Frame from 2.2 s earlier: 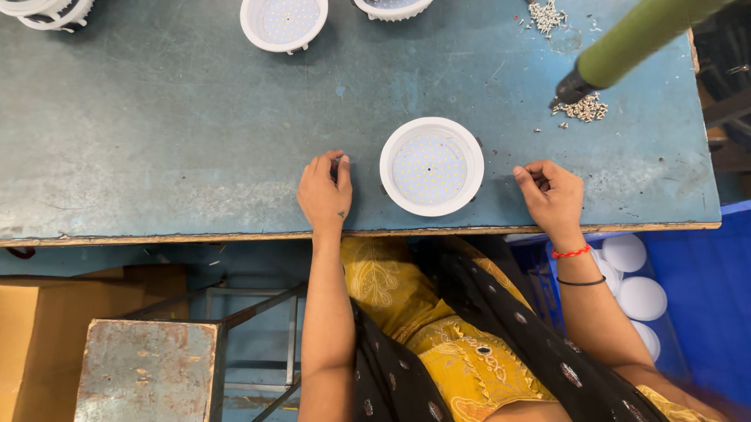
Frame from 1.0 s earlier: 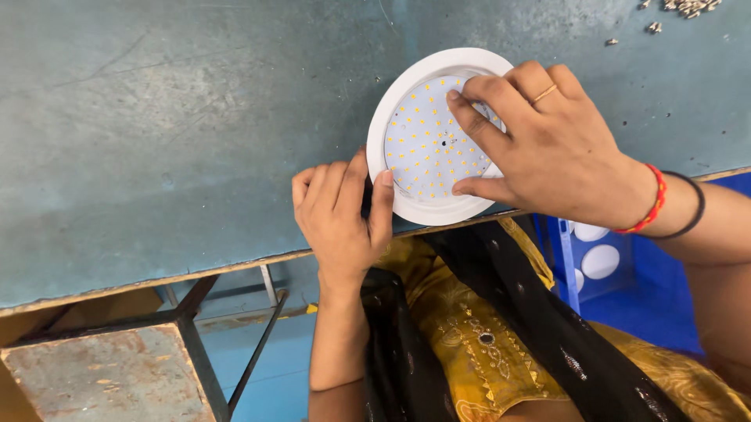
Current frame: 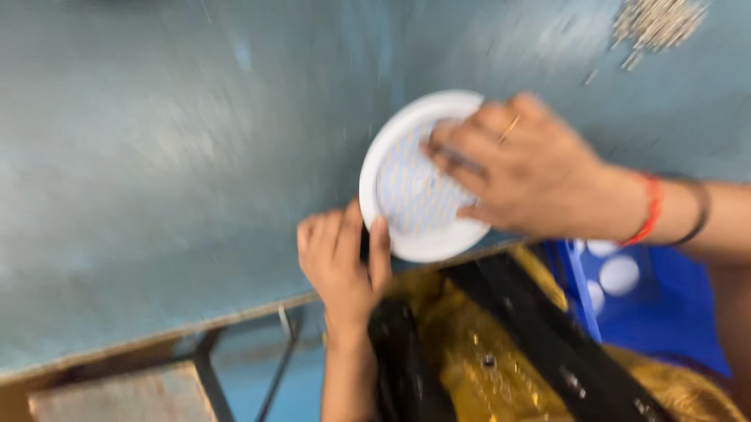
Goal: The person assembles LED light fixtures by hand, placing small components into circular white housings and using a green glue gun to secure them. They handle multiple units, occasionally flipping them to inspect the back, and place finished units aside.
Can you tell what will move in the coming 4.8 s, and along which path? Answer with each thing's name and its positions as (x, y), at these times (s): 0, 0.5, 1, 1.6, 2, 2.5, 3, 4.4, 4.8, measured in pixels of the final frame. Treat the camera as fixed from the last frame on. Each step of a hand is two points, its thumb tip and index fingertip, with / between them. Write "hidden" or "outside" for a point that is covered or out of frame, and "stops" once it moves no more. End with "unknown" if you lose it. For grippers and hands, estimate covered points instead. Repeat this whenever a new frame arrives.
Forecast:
round white LED light fixture: (437, 176) (421, 168) (420, 169) (432, 154) (446, 154) (442, 155) (438, 155) (435, 160) (434, 162)
left hand: (382, 219)/(362, 202) (370, 192)/(358, 178) (367, 191)/(355, 177) (369, 175)/(357, 153) (388, 179)/(371, 154) (384, 187)/(367, 164) (381, 187)/(365, 166) stops
right hand: (466, 209)/(432, 146) (451, 198)/(418, 132) (446, 199)/(414, 136) (450, 200)/(429, 119) (469, 202)/(439, 117) (479, 196)/(423, 130) (474, 175)/(413, 133) (457, 159)/(409, 134) (451, 165)/(404, 145)

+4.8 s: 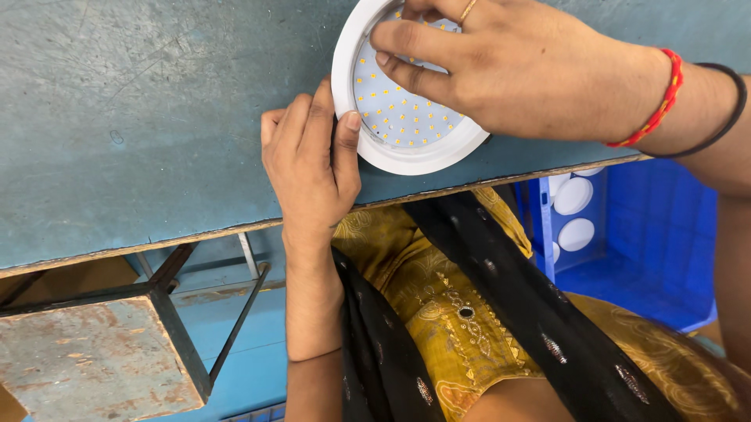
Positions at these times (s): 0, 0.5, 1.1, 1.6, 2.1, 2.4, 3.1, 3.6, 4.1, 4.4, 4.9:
round white LED light fixture: (419, 80) (420, 79) (418, 81) (416, 73) (397, 59) (409, 90) (546, 320) (550, 328) (552, 316) (554, 310) (605, 407)
left hand: (356, 111)/(336, 79) (353, 109)/(333, 80) (351, 114)/(333, 82) (332, 92)/(323, 70) (336, 52)/(320, 24) (324, 108)/(302, 72) (413, 333)/(381, 280) (425, 359)/(390, 302) (429, 355)/(398, 298) (437, 349)/(400, 312) (489, 368)/(509, 419)
right hand: (438, 85)/(386, 55) (434, 89)/(387, 56) (433, 94)/(383, 68) (440, 100)/(398, 52) (482, 58)/(496, 9) (534, 111)/(528, 45) (593, 258)/(666, 207) (590, 263)/(672, 206) (596, 260)/(666, 202) (597, 251)/(664, 191) (614, 284)/(634, 266)

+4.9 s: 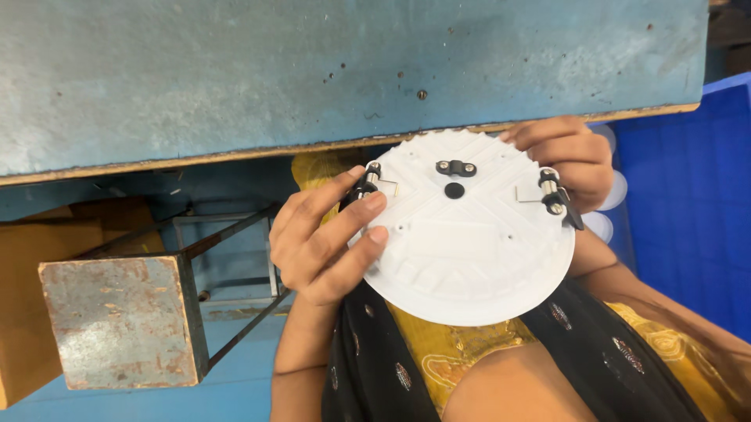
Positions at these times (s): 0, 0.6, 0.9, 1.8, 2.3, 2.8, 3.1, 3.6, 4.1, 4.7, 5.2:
round white LED light fixture: (462, 227) (460, 220) (466, 227) (118, 1) outside outside (106, 6) stops
round white LED light fixture: hidden hidden hidden hidden hidden outside (382, 44) (414, 63) (398, 69) (418, 61) (419, 60)
left hand: (384, 217)/(377, 226) (404, 255)/(392, 279) (405, 262)/(414, 305) (128, 38)/(116, 34) (146, 43)/(113, 44) (111, 34)/(87, 36) (217, 54)/(206, 37) (348, 62)/(353, 46) (342, 61)/(343, 53) (366, 62)/(360, 41) (367, 61)/(360, 38)
right hand: (520, 188)/(536, 171) (543, 200)/(574, 188) (561, 204)/(588, 182) unknown

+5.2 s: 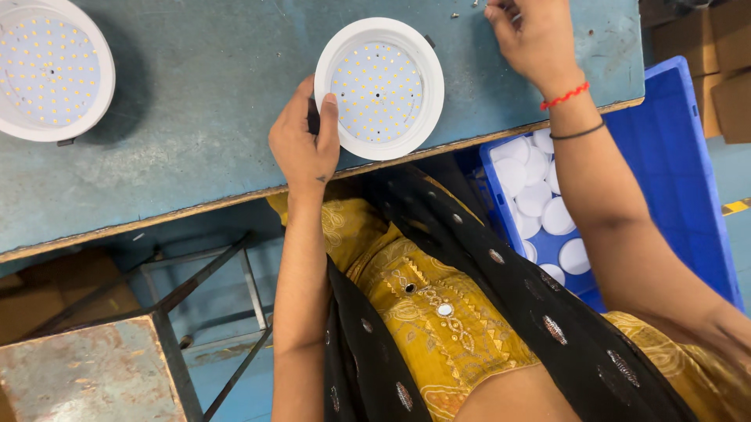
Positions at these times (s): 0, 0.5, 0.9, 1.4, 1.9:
right hand: (493, 16)/(492, 9) (402, 55)/(400, 50) (396, 53)/(392, 49) (407, 55)/(400, 50) (404, 50)/(400, 46)

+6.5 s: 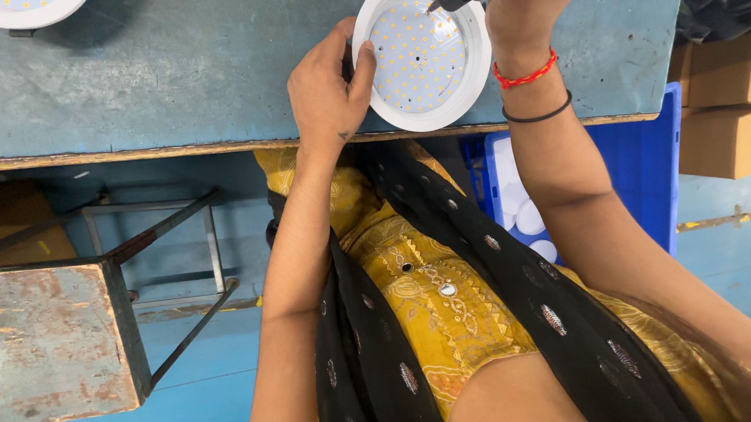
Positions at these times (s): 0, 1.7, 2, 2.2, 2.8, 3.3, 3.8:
left hand: (366, 43)/(362, 22) (364, 46)/(356, 31) outside (374, 2)/outside (378, 9)/outside stops

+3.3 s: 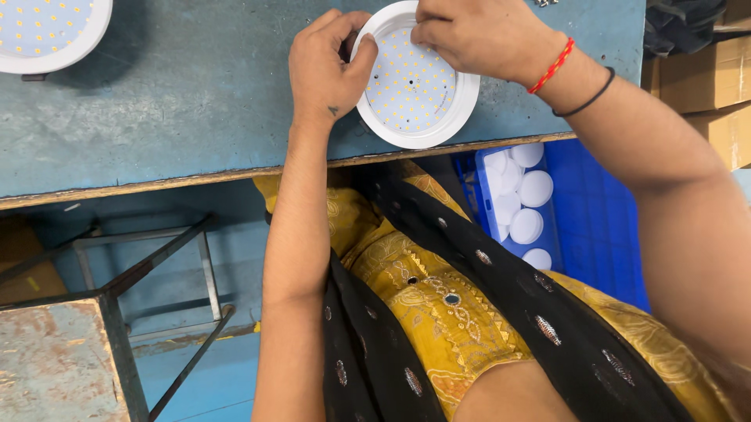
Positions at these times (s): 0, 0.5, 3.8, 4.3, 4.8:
round white LED light fixture: (415, 75) (416, 76) (413, 82) (412, 83) (400, 79)

